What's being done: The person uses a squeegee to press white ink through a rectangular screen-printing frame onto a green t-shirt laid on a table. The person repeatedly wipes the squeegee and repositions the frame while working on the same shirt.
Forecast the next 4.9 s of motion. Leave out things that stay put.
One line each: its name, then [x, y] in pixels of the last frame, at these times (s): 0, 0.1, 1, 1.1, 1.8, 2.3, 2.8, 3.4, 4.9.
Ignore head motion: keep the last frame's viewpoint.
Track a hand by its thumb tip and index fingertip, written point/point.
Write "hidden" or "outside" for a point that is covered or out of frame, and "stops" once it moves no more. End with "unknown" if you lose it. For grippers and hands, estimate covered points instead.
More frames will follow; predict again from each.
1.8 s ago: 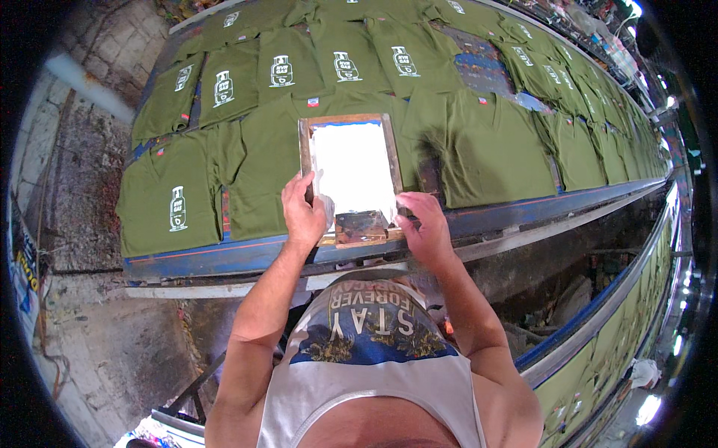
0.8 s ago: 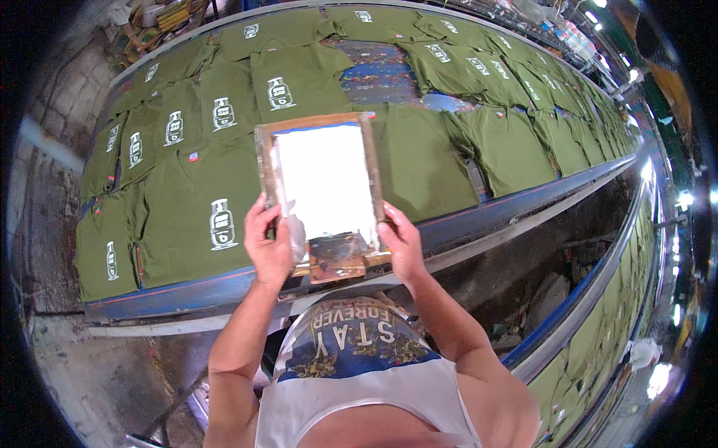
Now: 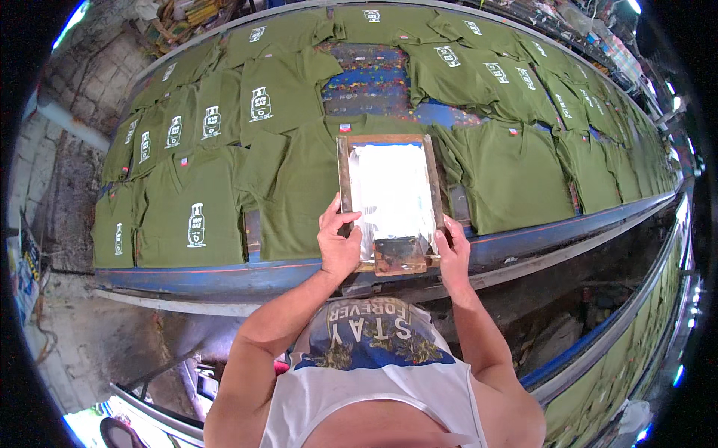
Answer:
small wooden squeegee: [399, 255] [399, 255] [397, 257] [397, 257] [393, 257] [397, 243] [398, 248] [390, 185] [389, 165]
left hand: [356, 228]/[359, 216] [356, 228]/[358, 217] [353, 231]/[355, 226] [352, 231]/[354, 226] [350, 228]/[344, 209] [340, 216]/[340, 182] [348, 209]/[345, 190] [344, 213]/[341, 189] [342, 217]/[339, 191]
right hand: [437, 234]/[441, 219] [436, 233]/[441, 217] [440, 233]/[437, 218] [440, 234]/[437, 218] [437, 233]/[438, 216] [411, 258]/[400, 242] [421, 259]/[406, 244] [407, 196]/[391, 184] [403, 172]/[387, 164]

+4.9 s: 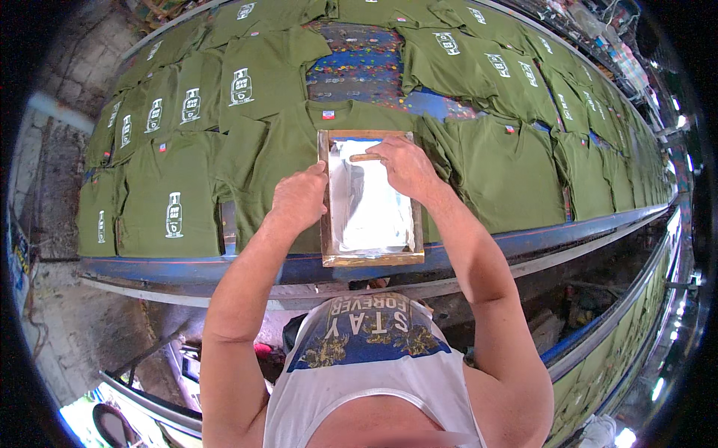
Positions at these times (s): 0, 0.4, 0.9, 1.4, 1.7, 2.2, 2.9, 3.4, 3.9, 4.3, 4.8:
small wooden squeegee: [372, 158] [369, 242] [371, 169] [373, 204] [371, 160] [372, 234] [370, 243] [368, 171] [373, 205] [371, 158] [372, 238]
left hand: [321, 209]/[319, 182] [322, 213]/[320, 182] [319, 210]/[310, 194] [322, 210]/[315, 212] [322, 210]/[314, 213] [322, 210]/[314, 213] [323, 210]/[315, 213] [322, 210]/[314, 213] [322, 210]/[314, 212] [322, 207]/[313, 210] [320, 203]/[315, 199]
right hand: [388, 165]/[371, 155] [387, 249]/[369, 238] [387, 178]/[370, 165] [395, 200]/[380, 194] [391, 169]/[374, 158] [394, 234]/[377, 226] [392, 249]/[373, 239] [387, 178]/[369, 169] [396, 203]/[379, 197] [392, 166]/[372, 154] [393, 246]/[373, 234]

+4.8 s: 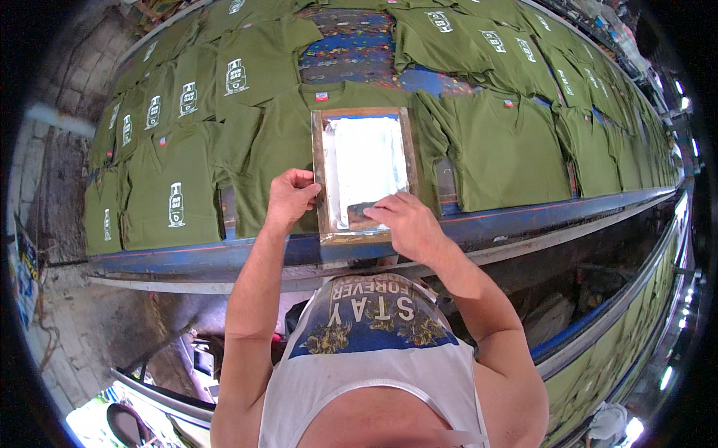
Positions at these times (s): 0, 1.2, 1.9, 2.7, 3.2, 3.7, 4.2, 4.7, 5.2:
wooden screen-printing frame: [365, 174] [373, 172] [519, 218] [555, 187] [530, 168] [527, 170] [524, 171] [528, 170] [531, 172]
small wooden squeegee: [370, 215] [378, 242] [491, 279] [551, 238] [533, 213] [531, 214] [529, 215] [550, 209] [550, 215]
left hand: [318, 184]/[313, 180] [333, 204]/[332, 191] [490, 223]/[492, 216] [534, 204]/[542, 192] [507, 185]/[510, 178] [502, 186]/[504, 183] [496, 188]/[498, 184] [502, 181]/[505, 151] [504, 184]/[503, 158]
right hand: [391, 223]/[371, 211] [426, 204]/[426, 184] [551, 271]/[539, 254] [577, 216]/[572, 206] [553, 191]/[554, 178] [551, 191]/[551, 179] [551, 192]/[551, 180] [553, 222]/[551, 209] [553, 224]/[548, 212]

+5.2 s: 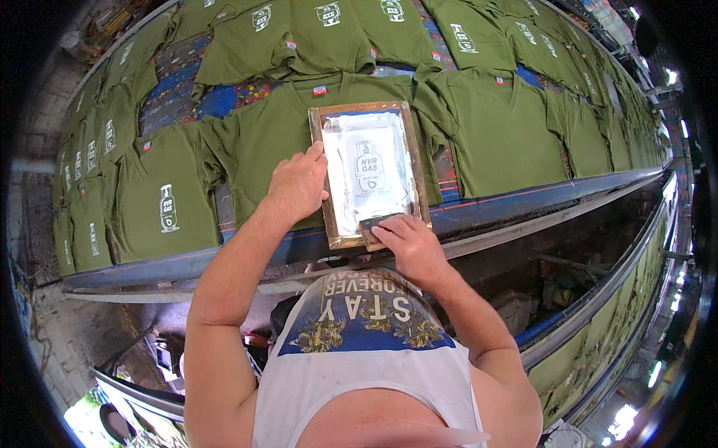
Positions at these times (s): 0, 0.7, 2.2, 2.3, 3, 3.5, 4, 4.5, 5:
small wooden squeegee: [384, 232] [373, 154] [378, 209] [375, 184] [373, 190] [372, 133] [379, 224] [370, 132] [377, 221]
left hand: [321, 195]/[318, 162] [324, 201]/[321, 164] [321, 196]/[319, 166] [322, 195]/[320, 167] [322, 199]/[320, 164] [321, 198]/[319, 162] [320, 193]/[319, 167] [319, 194]/[317, 164] [320, 177]/[322, 166]
right hand: [393, 244]/[378, 229] [386, 165]/[366, 153] [386, 222]/[372, 207] [383, 197]/[370, 182] [386, 201]/[368, 190] [388, 143]/[371, 136] [397, 226]/[376, 217] [388, 137]/[364, 128] [393, 230]/[375, 220]

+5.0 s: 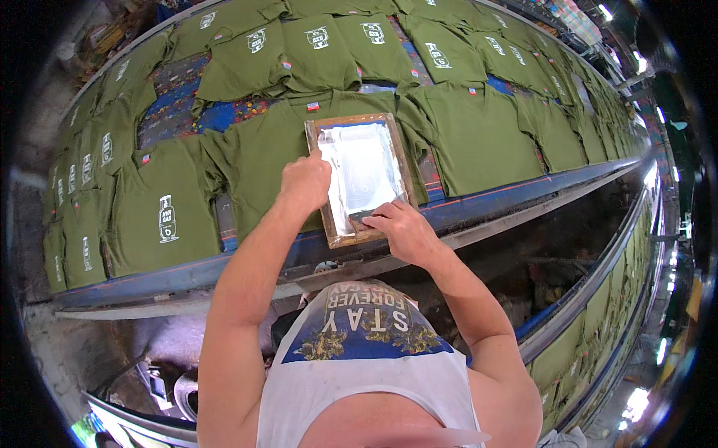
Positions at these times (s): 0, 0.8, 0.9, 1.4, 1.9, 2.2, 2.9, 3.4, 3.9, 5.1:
wooden screen-printing frame: [361, 177] [355, 179] [355, 181] [351, 182] [356, 178] [357, 178] [360, 179] [358, 180] [357, 180] [457, 156]
small wooden squeegee: [371, 222] [359, 151] [364, 170] [365, 153] [375, 209] [370, 179] [372, 198] [361, 152] [375, 225] [480, 211]
left hand: [316, 186]/[316, 176] [307, 188]/[309, 171] [308, 186]/[309, 175] [301, 191]/[305, 167] [313, 187]/[310, 165] [322, 203]/[306, 182] [324, 203]/[310, 183] [322, 204]/[308, 183] [321, 206]/[307, 185] [431, 185]/[429, 169]
right hand: [387, 229]/[370, 220] [374, 156]/[356, 149] [377, 177]/[359, 170] [379, 156]/[361, 151] [392, 213]/[374, 206] [389, 176]/[373, 170] [394, 191]/[376, 185] [378, 156]/[361, 147] [391, 235]/[374, 225] [491, 187]/[491, 164]

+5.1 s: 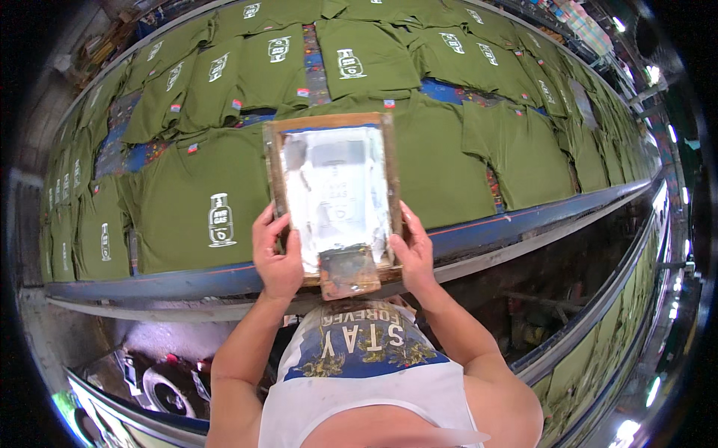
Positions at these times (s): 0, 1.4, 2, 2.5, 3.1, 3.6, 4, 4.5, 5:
wooden screen-printing frame: [334, 196] [427, 180] stops
small wooden squeegee: [349, 272] [446, 234] [451, 230] [450, 221] [439, 183] [439, 170] [437, 170] [446, 226] [446, 222]
left hand: [294, 234]/[287, 216] [395, 210]/[396, 204] [395, 206]/[386, 183] [388, 209]/[390, 173] stops
right hand: [387, 236]/[398, 203] [469, 208]/[470, 190] [470, 232]/[471, 211] [464, 232]/[453, 218] [449, 197]/[439, 182] [452, 177]/[440, 165] [450, 180]/[436, 166] [458, 238]/[445, 225] [457, 232]/[447, 216]

